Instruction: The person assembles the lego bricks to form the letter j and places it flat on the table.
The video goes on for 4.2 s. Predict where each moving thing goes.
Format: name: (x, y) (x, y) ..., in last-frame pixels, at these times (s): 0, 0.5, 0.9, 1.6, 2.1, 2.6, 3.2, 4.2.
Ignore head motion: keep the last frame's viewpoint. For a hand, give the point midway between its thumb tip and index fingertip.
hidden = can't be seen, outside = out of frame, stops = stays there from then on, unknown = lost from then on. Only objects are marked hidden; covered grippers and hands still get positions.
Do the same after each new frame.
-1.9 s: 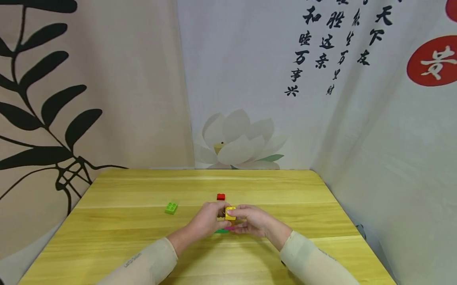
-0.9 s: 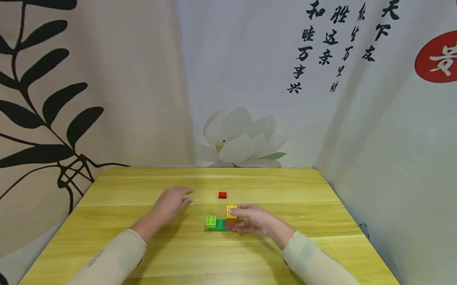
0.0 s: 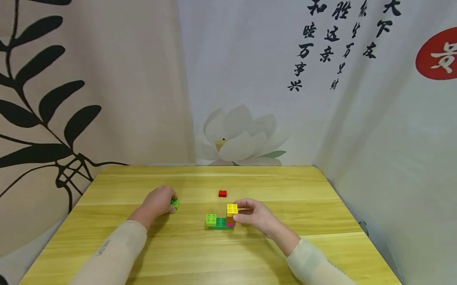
lime green square lego brick: (175, 203) (174, 204) (179, 198) (207, 200) (225, 203) (229, 206) stops
left hand: (171, 206) (173, 205) (178, 199) (203, 200) (223, 205) (228, 208) stops

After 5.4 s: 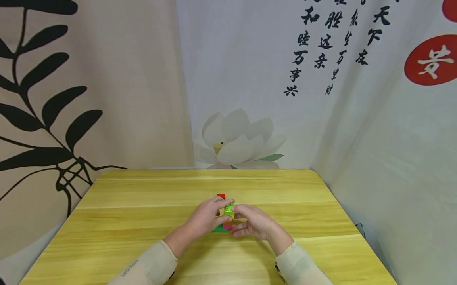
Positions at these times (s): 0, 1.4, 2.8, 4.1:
left hand: (228, 211) (229, 209) (229, 209) (209, 222)

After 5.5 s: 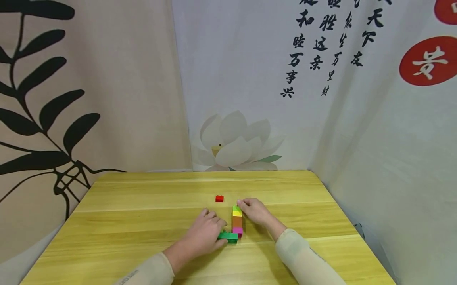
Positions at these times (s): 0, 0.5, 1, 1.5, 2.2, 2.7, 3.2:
red lego brick: (219, 199) (219, 199) (219, 199) (219, 199) (219, 199) (220, 198) (236, 198)
left hand: (222, 234) (225, 229) (225, 227) (186, 220) (187, 230) stops
right hand: (234, 205) (235, 201) (235, 202) (248, 200) (223, 197) (221, 197) (235, 198)

